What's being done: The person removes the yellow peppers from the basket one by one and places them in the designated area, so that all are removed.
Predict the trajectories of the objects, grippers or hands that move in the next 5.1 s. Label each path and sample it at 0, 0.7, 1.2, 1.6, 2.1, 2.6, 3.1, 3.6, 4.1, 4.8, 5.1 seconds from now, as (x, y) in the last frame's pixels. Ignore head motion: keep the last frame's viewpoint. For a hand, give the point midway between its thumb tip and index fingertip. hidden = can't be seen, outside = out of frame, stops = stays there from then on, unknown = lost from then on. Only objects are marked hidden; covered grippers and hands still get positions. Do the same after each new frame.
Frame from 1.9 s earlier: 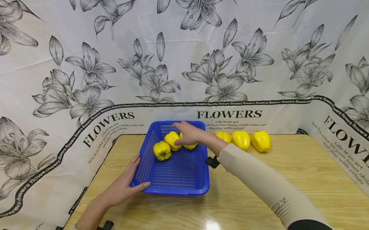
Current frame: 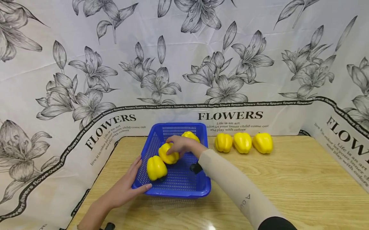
yellow bell pepper: (168, 153) (174, 143) (179, 140) (185, 142) (198, 142) (210, 144) (221, 152) (226, 165) stops
right hand: (172, 148) (180, 137) (186, 133) (193, 134) (207, 134) (218, 138) (229, 147) (234, 159) (237, 164) (237, 163) (238, 159)

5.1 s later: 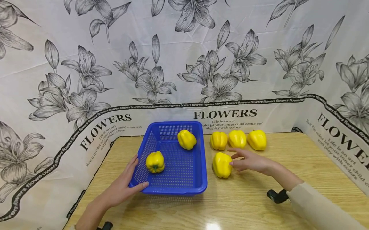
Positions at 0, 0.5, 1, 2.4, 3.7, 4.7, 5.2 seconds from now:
yellow bell pepper: (155, 162) (155, 162) (155, 162) (155, 162) (155, 163) (161, 149) (169, 139)
right hand: (234, 156) (233, 149) (222, 141) (161, 152) (160, 161) (166, 142) (177, 132)

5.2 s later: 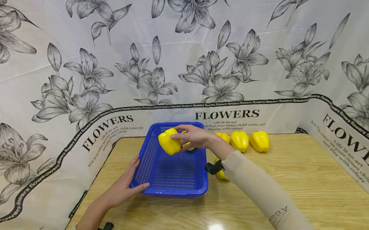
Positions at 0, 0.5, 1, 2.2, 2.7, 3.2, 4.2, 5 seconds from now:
yellow bell pepper: (170, 141) (181, 140) (197, 143) (231, 148) (243, 154) (248, 164) stops
right hand: (177, 134) (189, 133) (206, 136) (241, 140) (254, 147) (257, 157) (259, 157) (259, 146)

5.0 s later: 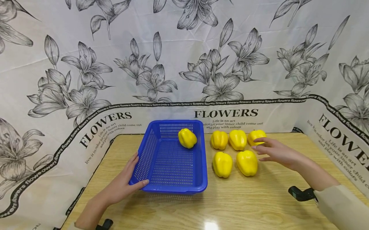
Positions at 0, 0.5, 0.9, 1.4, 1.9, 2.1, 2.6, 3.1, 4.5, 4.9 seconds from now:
yellow bell pepper: (187, 138) (187, 138) (187, 138) (187, 138) (187, 138) (187, 138) (185, 141) (181, 142) (169, 139) (167, 137)
right hand: (258, 145) (237, 139) (221, 136) (202, 131) (191, 130) (189, 130) (182, 135) (183, 134) (172, 135) (174, 131)

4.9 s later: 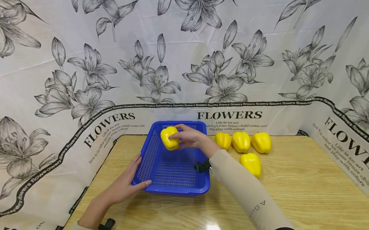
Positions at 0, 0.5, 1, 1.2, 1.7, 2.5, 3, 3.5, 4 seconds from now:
yellow bell pepper: (170, 138) (176, 140) (185, 144) (189, 145) (204, 145) (227, 142) (250, 142) (269, 153) (274, 167)
right hand: (177, 132) (184, 134) (192, 138) (197, 139) (211, 139) (235, 137) (256, 137) (274, 148) (279, 161)

